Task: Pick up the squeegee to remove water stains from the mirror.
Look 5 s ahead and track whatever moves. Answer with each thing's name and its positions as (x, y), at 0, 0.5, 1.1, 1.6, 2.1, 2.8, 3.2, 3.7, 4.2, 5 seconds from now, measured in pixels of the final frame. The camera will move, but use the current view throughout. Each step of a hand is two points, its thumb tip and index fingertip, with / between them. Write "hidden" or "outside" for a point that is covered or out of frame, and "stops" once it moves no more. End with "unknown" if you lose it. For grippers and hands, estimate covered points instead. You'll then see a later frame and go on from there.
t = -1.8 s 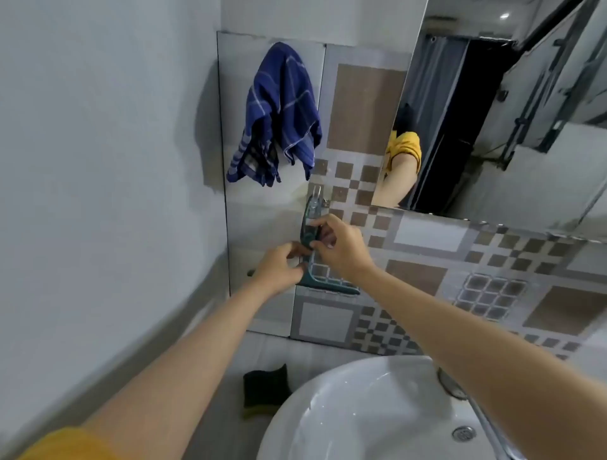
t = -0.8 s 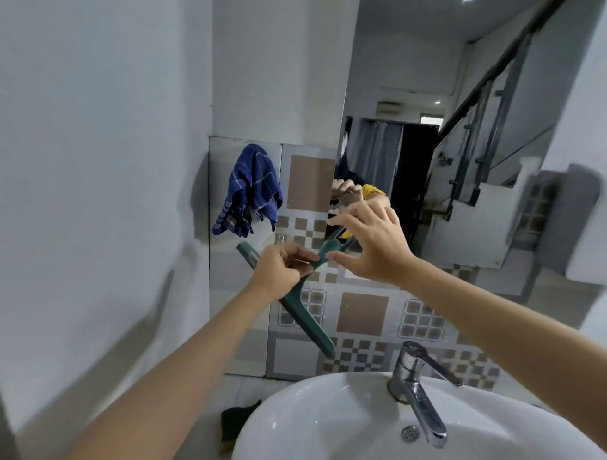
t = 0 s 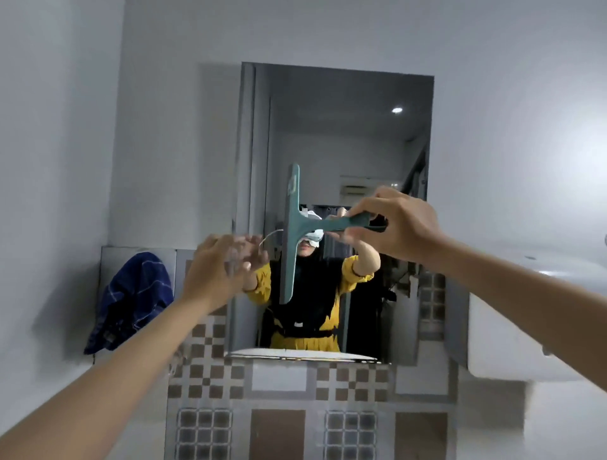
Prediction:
teal squeegee: (305, 225) (270, 119) (259, 111) (335, 111) (409, 115) (393, 146) (348, 166) (275, 173) (274, 188) (327, 195)
left hand: (249, 263)/(244, 243) (239, 276)/(234, 219) (234, 276)/(231, 222) (230, 276)/(229, 222) (227, 275)/(228, 222) (232, 277)/(226, 227) (231, 274)/(228, 226) (231, 272)/(229, 224) (231, 274)/(226, 226) (232, 293)/(230, 241)
right hand: (346, 231)/(346, 216) (305, 112)/(302, 103) (288, 106)/(289, 97) (364, 111)/(369, 103) (437, 122)/(446, 120) (391, 161)/(396, 167) (340, 181)/(343, 188) (261, 186)/(266, 192) (282, 217)/(293, 208) (356, 222)/(358, 207)

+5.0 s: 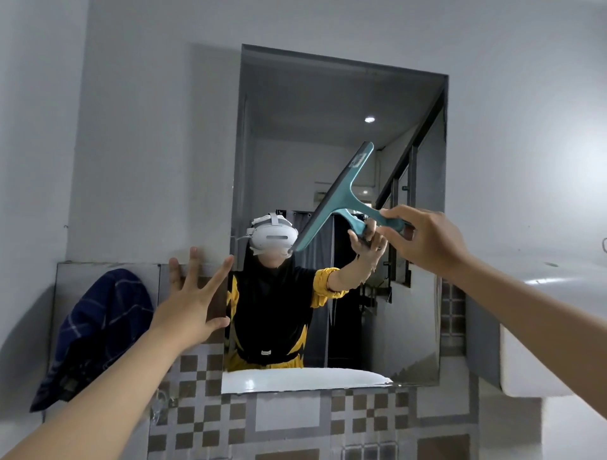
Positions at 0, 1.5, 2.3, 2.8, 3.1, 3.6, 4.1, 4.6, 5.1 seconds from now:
teal squeegee: (345, 199) (390, 238) (256, 260) (276, 252) (298, 254) (382, 270) (408, 292) (401, 304) (355, 311)
left hand: (231, 317)/(229, 253) (232, 316)/(226, 255) (232, 338)/(222, 279) (231, 366)/(227, 315) (229, 369)/(227, 315) (228, 367)/(224, 313) (227, 367)/(224, 314) (228, 365)/(224, 312) (230, 363)/(226, 310)
right hand: (381, 230)/(381, 213) (380, 256)/(388, 264) (240, 292)/(253, 293) (297, 293)/(306, 280) (328, 291)/(333, 273) (415, 310)/(417, 294) (434, 337)/(442, 328) (405, 334)/(414, 336) (341, 332)/(346, 341)

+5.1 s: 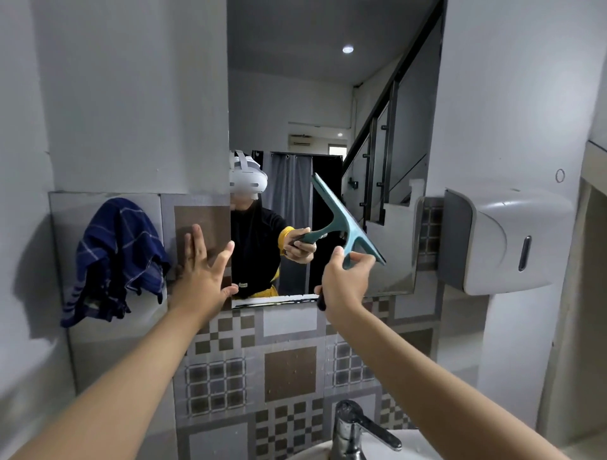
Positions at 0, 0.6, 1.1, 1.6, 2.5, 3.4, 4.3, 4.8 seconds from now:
teal squeegee: (353, 230) (275, 238) (290, 235) (334, 244) (391, 278) (370, 292) (285, 322) (289, 348)
left hand: (238, 283)/(229, 237) (233, 304)/(230, 262) (232, 305)/(229, 272) (233, 300)/(229, 270) (236, 300)/(228, 273) (231, 303)/(227, 273) (204, 320)/(211, 265) (211, 318)/(211, 264)
right hand: (340, 248)/(344, 256) (265, 276)/(276, 276) (307, 277)/(316, 263) (358, 285)/(364, 269) (398, 318)/(407, 316) (368, 320)/(370, 326) (272, 357)/(279, 363) (285, 390)/(293, 390)

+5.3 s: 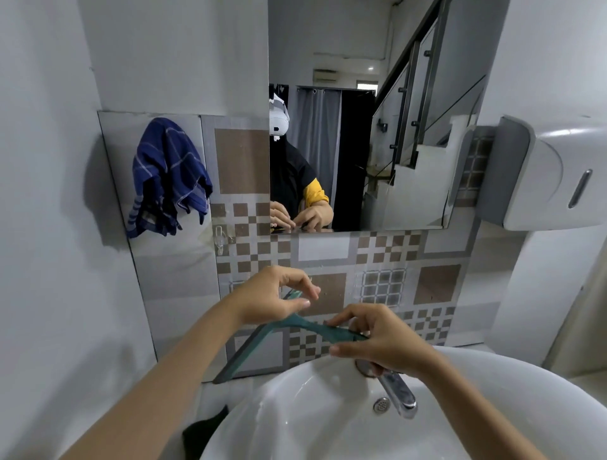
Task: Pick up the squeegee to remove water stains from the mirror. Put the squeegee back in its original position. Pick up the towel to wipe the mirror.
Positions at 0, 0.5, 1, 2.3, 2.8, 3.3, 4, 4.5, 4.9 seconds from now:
teal squeegee: (292, 322) (266, 364) (242, 347) (226, 309) stops
blue checked towel: (167, 176) (167, 176) (167, 176) (167, 176) (160, 171) (187, 146) (313, 182) (443, 153) (518, 140)
left hand: (312, 304)/(320, 302) (290, 356)/(297, 347) (252, 327)/(258, 295) (179, 217)/(166, 199) (171, 167)/(144, 153) (161, 140)/(137, 109) (294, 131)/(304, 107) (449, 84)/(483, 53) (517, 67)/(541, 46)
right hand: (329, 350)/(330, 327) (352, 329)/(339, 306) (275, 271)/(282, 242) (211, 164)/(210, 155) (154, 128)/(156, 113) (182, 94)/(172, 70) (349, 163)/(340, 122) (490, 133)/(498, 102) (585, 101)/(606, 62)

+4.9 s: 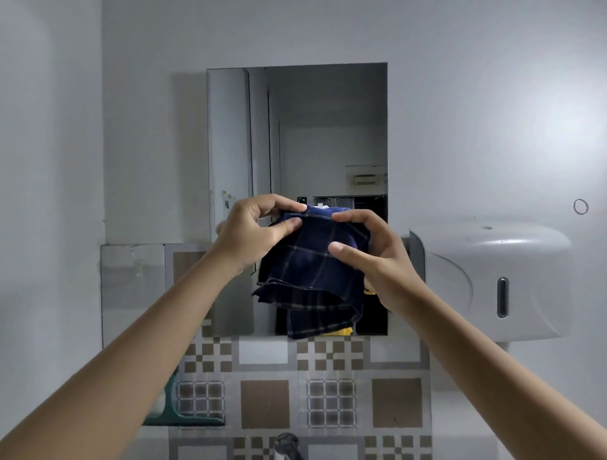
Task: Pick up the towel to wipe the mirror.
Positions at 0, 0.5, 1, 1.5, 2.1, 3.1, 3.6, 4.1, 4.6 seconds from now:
blue checked towel: (311, 268) (328, 258) (361, 126) (364, 88) (247, 96) (375, 146) (351, 167) (243, 158) (253, 179)
left hand: (299, 220)/(306, 209) (326, 214)/(330, 202) (284, 181)/(264, 154) (239, 229)/(206, 163) (235, 230)/(209, 164) (236, 230)/(213, 164) (234, 229)/(213, 165) (220, 253)/(211, 207) (216, 271)/(208, 215)
right hand: (329, 244)/(332, 220) (346, 252)/(343, 234) (356, 115)/(370, 84) (351, 97)/(358, 55) (226, 103)/(225, 69) (359, 154)/(376, 117) (324, 170)/(346, 141) (216, 171)/(221, 137) (235, 203)/(229, 170)

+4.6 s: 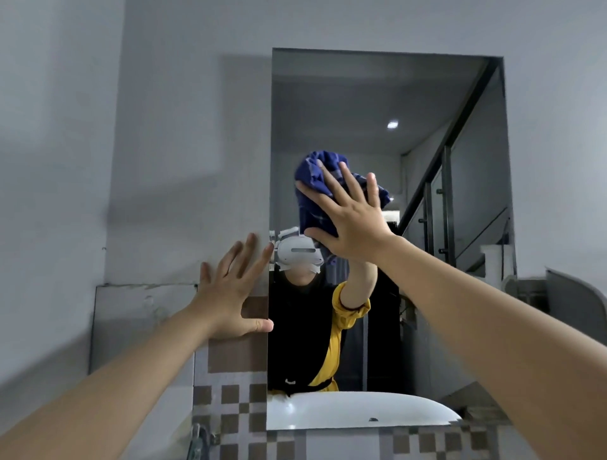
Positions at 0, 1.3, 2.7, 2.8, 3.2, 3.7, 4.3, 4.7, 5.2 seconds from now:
blue checked towel: (335, 194) (377, 252) (469, 289) (450, 294) (370, 285) (303, 284) (463, 314) (481, 350) (346, 343)
left hand: (276, 328)/(269, 243) (279, 353)/(265, 280) (281, 358)/(264, 288) (281, 357)/(264, 288) (282, 378)/(266, 312) (275, 395)/(260, 329) (276, 399)/(262, 328) (277, 410)/(263, 339) (274, 423)/(261, 354)
right hand: (306, 227)/(302, 179) (334, 243)/(377, 214) (433, 278)/(483, 253) (412, 283)/(460, 258) (327, 287)/(363, 250) (270, 321)/(271, 280) (430, 334)/(441, 287) (448, 338)/(499, 320) (303, 347)/(333, 311)

